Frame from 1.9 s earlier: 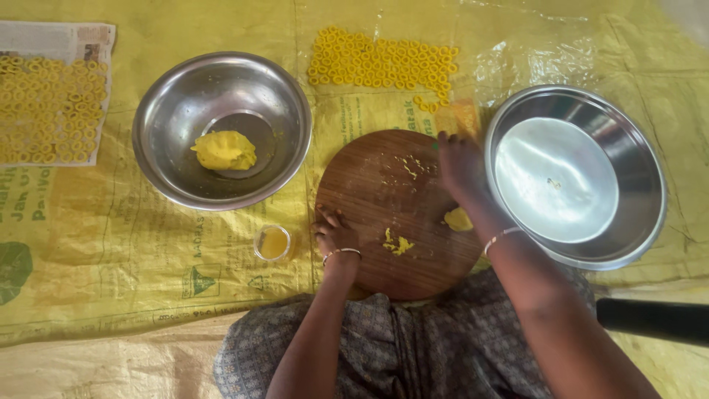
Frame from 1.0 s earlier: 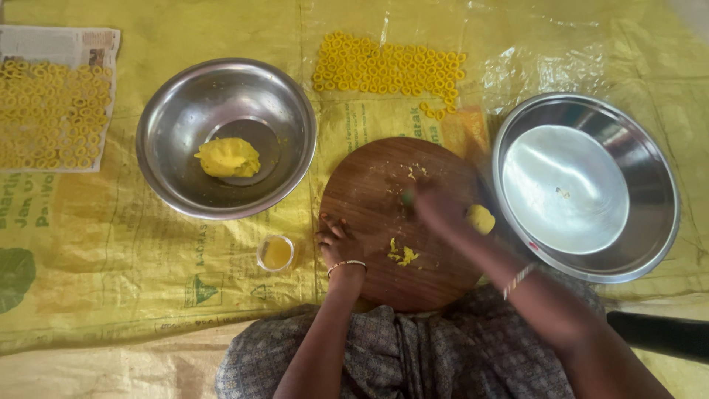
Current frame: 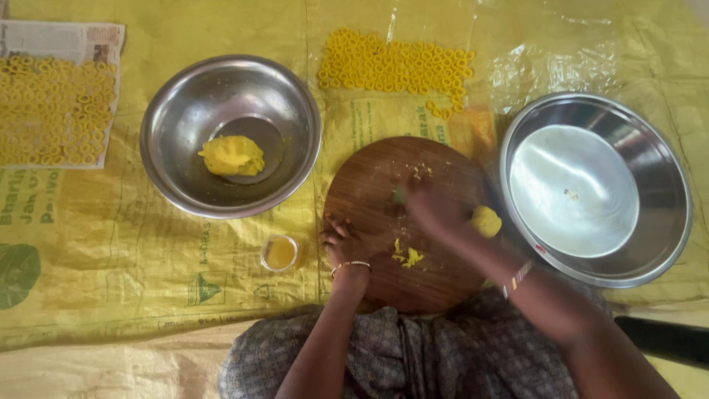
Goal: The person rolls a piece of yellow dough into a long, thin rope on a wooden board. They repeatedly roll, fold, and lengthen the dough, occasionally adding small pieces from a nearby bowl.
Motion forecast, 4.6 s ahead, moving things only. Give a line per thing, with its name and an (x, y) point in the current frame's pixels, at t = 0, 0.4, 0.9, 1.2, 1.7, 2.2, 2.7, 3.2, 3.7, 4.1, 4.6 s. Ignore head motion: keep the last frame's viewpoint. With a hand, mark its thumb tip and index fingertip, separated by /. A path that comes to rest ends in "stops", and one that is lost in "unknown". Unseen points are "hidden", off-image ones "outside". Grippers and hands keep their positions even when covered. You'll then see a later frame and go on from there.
green round lid: (399, 195) (391, 231) (384, 232) (411, 166) (402, 163) (393, 171) (424, 217) (395, 234) (209, 286) (228, 292) (228, 292)
small piece of yellow dough: (485, 222) (485, 222) (485, 222) (485, 222) (485, 222) (485, 222) (485, 222) (477, 241) (468, 260) (431, 268) (413, 224)
left hand: (352, 251)/(344, 217) (352, 253)/(346, 219) (349, 254)/(346, 218) (351, 249)/(345, 217) (349, 252)/(345, 217) (352, 246)/(345, 216) (384, 232)/(383, 217) (375, 227)/(379, 213) (196, 274)/(193, 266) (200, 279)/(169, 269) (344, 228)/(338, 220)
right hand: (420, 206)/(417, 201) (410, 214)/(398, 210) (394, 214)/(386, 203) (431, 168)/(419, 146) (422, 168)/(408, 153) (406, 174)/(397, 162) (421, 219)/(421, 209) (441, 225)/(449, 193) (440, 255)/(443, 223) (399, 303)/(403, 272) (346, 201)/(347, 171)

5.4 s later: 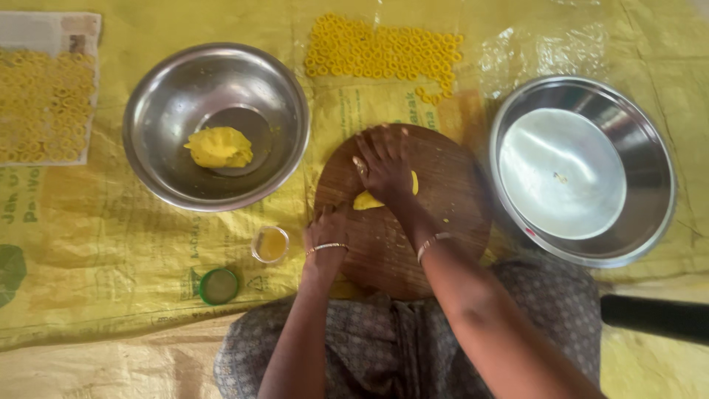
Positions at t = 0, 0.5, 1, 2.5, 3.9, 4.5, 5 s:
small piece of yellow dough: (385, 193) (421, 261) (436, 176) (412, 152) (405, 203) (400, 216) (408, 225)
left hand: (338, 233)/(344, 210) (352, 253)/(350, 231) (346, 259)/(355, 224) (345, 237)/(331, 218) (335, 235)/(323, 221) (334, 232)/(322, 220) (336, 238)/(319, 218)
right hand: (356, 160)/(360, 133) (429, 296)/(432, 255) (435, 141)/(454, 112) (392, 110)/(410, 85) (404, 186)/(413, 166) (411, 193)/(420, 167) (419, 228)/(415, 195)

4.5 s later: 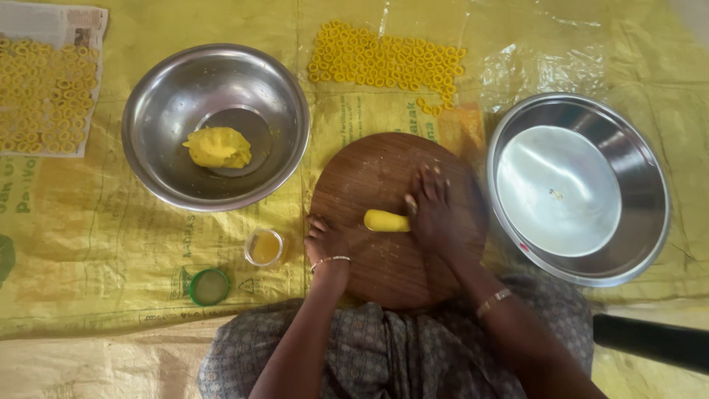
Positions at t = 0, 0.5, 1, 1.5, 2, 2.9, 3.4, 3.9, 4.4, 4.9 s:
small piece of yellow dough: (397, 222) (404, 231) (391, 202) (397, 211) (411, 226) (397, 229) (377, 220) (417, 244) (397, 185) (406, 228)
tapered piece of yellow dough: hidden hidden hidden hidden hidden (270, 147) (262, 163) stops
left hand: (330, 235)/(318, 222) (331, 240)/(316, 220) (327, 234)/(314, 217) (347, 263)/(321, 222) (378, 234)/(372, 219) (276, 163)/(263, 139) (344, 243)/(345, 217) (339, 264)/(325, 224) (341, 249)/(324, 223) (343, 259)/(327, 226)
right hand: (409, 200)/(419, 174) (414, 235)/(413, 202) (391, 165)/(390, 137) (418, 235)/(414, 204) (391, 243)/(383, 224) (414, 223)/(407, 211) (374, 201)/(382, 172) (404, 277)/(396, 244) (360, 160)/(361, 132) (389, 241)/(377, 222)

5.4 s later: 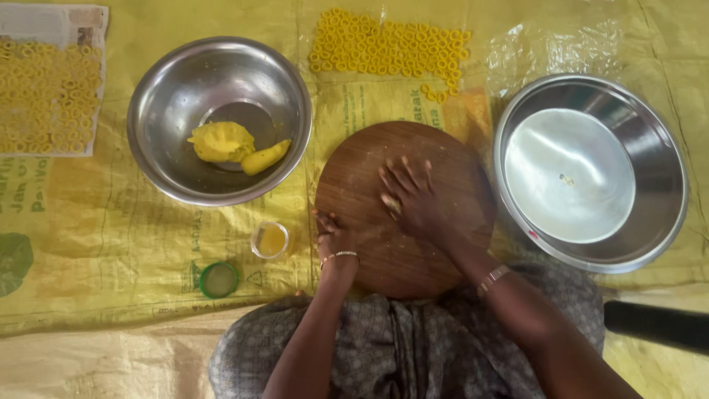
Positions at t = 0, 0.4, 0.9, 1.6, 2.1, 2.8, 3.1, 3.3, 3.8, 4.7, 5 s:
small piece of yellow dough: (402, 210) (394, 203) (427, 227) (426, 225) (432, 184) (418, 199) (400, 181) (410, 225) (405, 198) (412, 193) (414, 197)
right hand: (384, 201)/(382, 171) (389, 200)/(392, 165) (437, 219)/(456, 231) (437, 223)/(431, 228) (373, 189)/(367, 158) (375, 212)/(366, 181) (364, 162)/(366, 136) (381, 249)/(378, 217) (394, 192)/(392, 164) (415, 180)/(410, 151) (417, 197)/(426, 164)

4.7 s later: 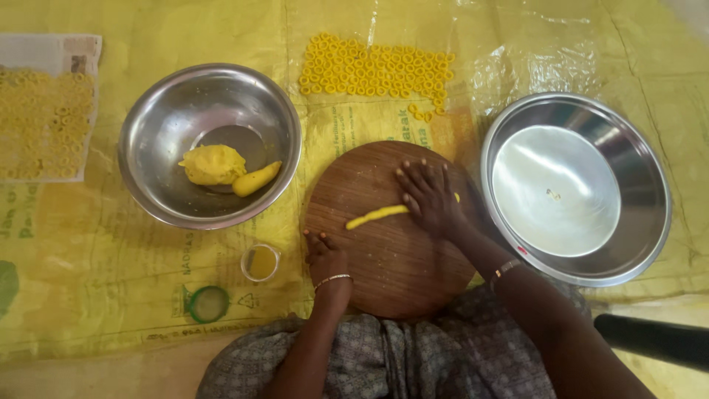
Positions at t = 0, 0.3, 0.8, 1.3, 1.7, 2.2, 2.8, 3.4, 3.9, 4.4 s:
small piece of yellow dough: (400, 209) (402, 213) (410, 243) (401, 232) (379, 187) (402, 245) (392, 232) (398, 229) (398, 210) (398, 192)
left hand: (328, 254)/(318, 230) (337, 266)/(317, 228) (359, 267)/(359, 238) (366, 259)/(369, 223) (338, 252)/(323, 228) (345, 264)/(323, 231) (345, 253)/(322, 226) (346, 251)/(321, 228) (344, 269)/(322, 230) (338, 254)/(321, 229)
right hand: (403, 196)/(397, 168) (406, 213)/(413, 180) (455, 234)/(459, 214) (399, 255)/(400, 235) (366, 157)/(369, 133) (382, 283)/(378, 247) (359, 255)/(352, 225) (400, 250)/(406, 221) (379, 200)/(382, 168) (365, 176)/(363, 149)

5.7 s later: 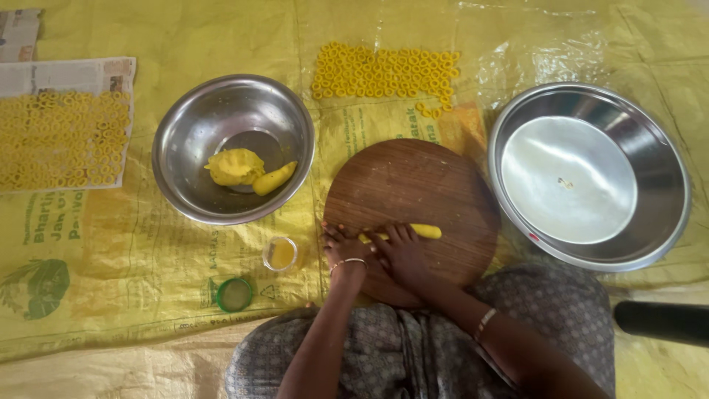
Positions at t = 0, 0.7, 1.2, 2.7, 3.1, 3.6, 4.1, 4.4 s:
small piece of yellow dough: (401, 233) (415, 165) (432, 190) (412, 222) (398, 195) (412, 213) (399, 189) (412, 221)
left hand: (370, 246)/(339, 225) (357, 260)/(337, 227) (353, 253)/(336, 226) (351, 258)/(339, 227) (360, 242)/(335, 225) (354, 257)/(335, 222) (357, 248)/(338, 226) (363, 240)/(338, 225)
right hand: (375, 257)/(369, 232) (387, 187)/(381, 166) (426, 220)/(423, 198) (402, 242)/(396, 210) (367, 178)/(370, 152) (418, 214)/(415, 210) (394, 168)/(398, 142) (395, 232)/(394, 201)

